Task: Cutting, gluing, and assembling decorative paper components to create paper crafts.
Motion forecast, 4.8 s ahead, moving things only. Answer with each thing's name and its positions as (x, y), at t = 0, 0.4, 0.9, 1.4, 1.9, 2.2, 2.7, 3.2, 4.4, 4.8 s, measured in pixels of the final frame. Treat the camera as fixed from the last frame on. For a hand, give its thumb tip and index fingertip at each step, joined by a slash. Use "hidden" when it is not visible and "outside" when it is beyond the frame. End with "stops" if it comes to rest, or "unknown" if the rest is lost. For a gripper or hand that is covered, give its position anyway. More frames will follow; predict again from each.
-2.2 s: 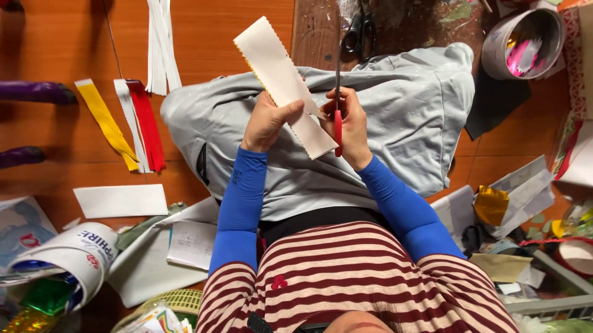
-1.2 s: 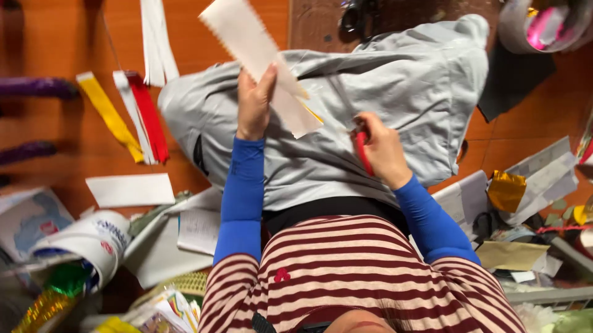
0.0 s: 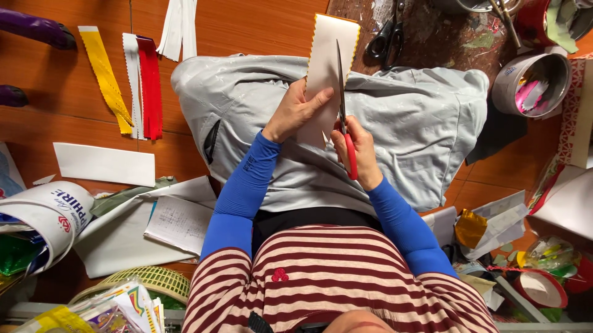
white paper strip stack with yellow serrated edge: (326, 79) (319, 77) (365, 117) (387, 130) (389, 122) (391, 122) (393, 125) (348, 101) (314, 121) (393, 101)
red-handled scissors: (345, 125) (340, 133) (364, 157) (368, 171) (483, 166) (443, 177) (454, 176) stops
small yellow paper offcuts: hidden (361, 142) (361, 142) (361, 142) (361, 142) (361, 142) (354, 136) (348, 131) hidden hidden
left hand: (330, 92)/(335, 86) (317, 73)/(323, 61) (349, 121)/(354, 114) (359, 133)/(362, 130) (354, 123)/(359, 117) (350, 119)/(357, 115) (352, 127)/(358, 123) (306, 97)/(312, 92) (265, 84)/(275, 78) (328, 115)/(338, 91)
right hand: (331, 132)/(334, 129) (337, 145)/(333, 133) (350, 175)/(352, 156) (361, 181)/(363, 173) (467, 164)/(468, 165) (440, 183)/(447, 185) (357, 136)/(355, 123) (340, 141)/(351, 136) outside (416, 125)/(394, 106)

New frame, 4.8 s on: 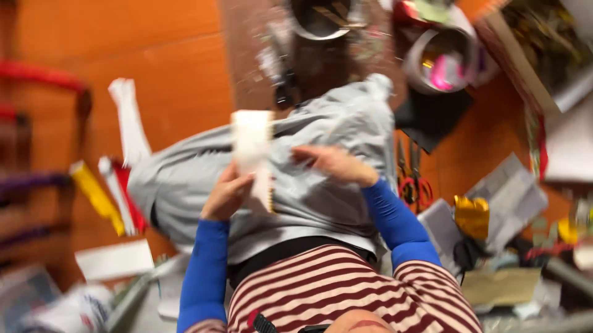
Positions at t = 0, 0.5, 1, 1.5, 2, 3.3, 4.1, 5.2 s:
white paper strip stack with yellow serrated edge: (253, 157) (205, 174) (158, 237) (152, 238) stops
left hand: (252, 176)/(256, 154) (218, 214)/(210, 190) (181, 248)/(178, 241) (155, 242)/(136, 241) (250, 264)/(244, 251) (214, 248)/(211, 245) outside (344, 241)/(345, 238)
right hand: (310, 160)/(297, 150) (271, 143)/(252, 134) (271, 146)/(264, 145) (276, 160)/(273, 161) (283, 234)/(273, 227) (238, 264)/(219, 264) (369, 43)/(362, 46) (335, 59)/(333, 53)

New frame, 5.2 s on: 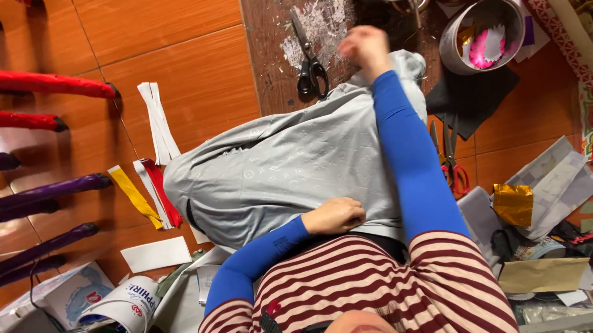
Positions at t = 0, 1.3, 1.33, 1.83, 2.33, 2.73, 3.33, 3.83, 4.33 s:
left hand: (360, 225)/(361, 222) (367, 201)/(370, 195) (362, 197)/(364, 191) (284, 198)/(279, 199) (274, 206)/(266, 201) (156, 300)/(154, 301) unknown
right hand: (351, 36)/(348, 30) (254, 134)/(244, 124) (255, 134)/(245, 125) (259, 112)/(259, 109) (260, 104)/(261, 102) (264, 108)/(264, 106) (257, 109)/(258, 107) (256, 108)/(257, 107) (252, 109)/(253, 108)

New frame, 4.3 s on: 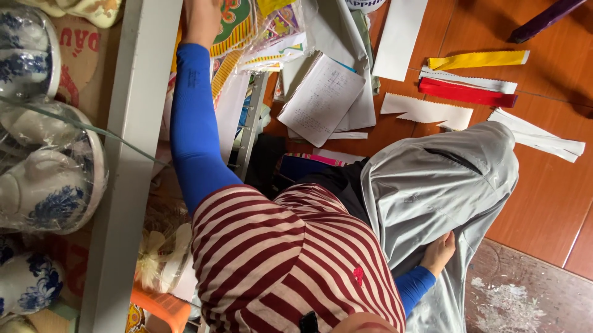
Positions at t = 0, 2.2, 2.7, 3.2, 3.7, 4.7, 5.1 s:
packet of purple and yellow patterned paper: hidden hidden (254, 58) (271, 59) (355, 93) (358, 98) (358, 98)
plastic packets of assorted patterned paper: (264, 32) (269, 41) (206, 42) (206, 42) (206, 42) (254, 28) (272, 23)
left hand: outside (268, 5)/(265, 11) (298, 52)/(303, 26) (325, 34)/(322, 23) (353, 122)/(355, 118) unknown
right hand: (449, 228)/(445, 222) (445, 228)/(443, 223) (444, 224)/(441, 219) (444, 225)/(442, 220) (446, 221)/(443, 215) (441, 218)/(439, 213) (438, 218)/(436, 213)

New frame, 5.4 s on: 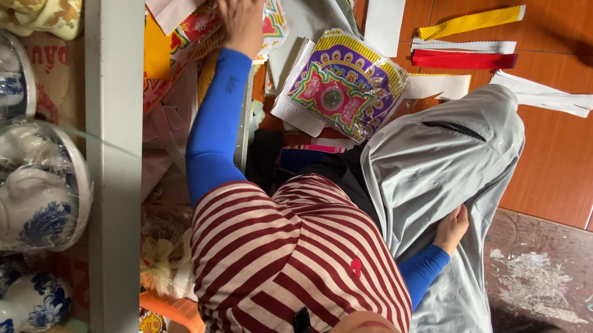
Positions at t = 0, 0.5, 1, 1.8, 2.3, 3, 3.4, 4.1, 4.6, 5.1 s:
packet of red and yellow patterned paper: hidden hidden hidden hidden hidden outside outside outside outside (521, 271)
plastic packets of assorted patterned paper: (264, 23) (248, 25) hidden hidden hidden hidden hidden hidden hidden hidden
left hand: (265, 21)/outside outside (287, 15)/outside (433, 240)/(452, 245) (397, 306)/(400, 324) (383, 320)/outside (379, 320)/outside (428, 328)/outside (549, 256)/(561, 257) (526, 236)/(538, 235)
right hand: (460, 203)/(458, 198) (461, 203)/(458, 198) (445, 194)/(446, 188) (442, 165)/(445, 167) outside outside outside outside outside outside

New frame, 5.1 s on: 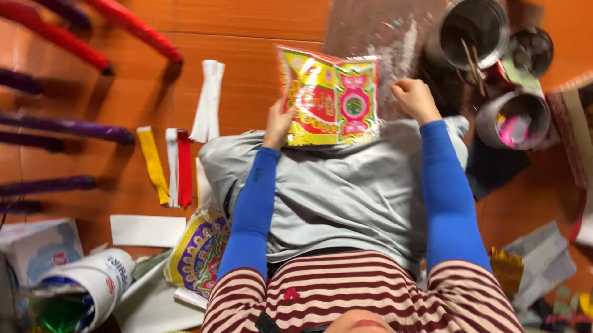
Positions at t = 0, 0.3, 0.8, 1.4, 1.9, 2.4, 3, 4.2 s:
packet of red and yellow patterned paper: (330, 100) (331, 100) (333, 84) (342, 89) (338, 91) (326, 95) (327, 95) (345, 81)
black paper sheet: (496, 166) (496, 166) (498, 156) (503, 167) (541, 189) stops
worn brown wooden board: (408, 46) (408, 46) (408, 46) (408, 46) (398, 77) (397, 64) (392, 70) (409, 75)
left hand: (296, 107)/(295, 97) (296, 107)/(296, 90) (300, 91)/(304, 82) (301, 100)/(303, 94) (300, 104)/(301, 98) (287, 114)/(288, 111) (288, 113)/(284, 110) (311, 106)/(308, 97)
right hand: (396, 86)/(395, 88) (441, 116)/(443, 122) (498, 152)/(509, 148) (510, 173)/(519, 180) (499, 163)/(505, 167) (484, 142)/(493, 126) (481, 136)/(484, 134) (319, 115)/(320, 113)

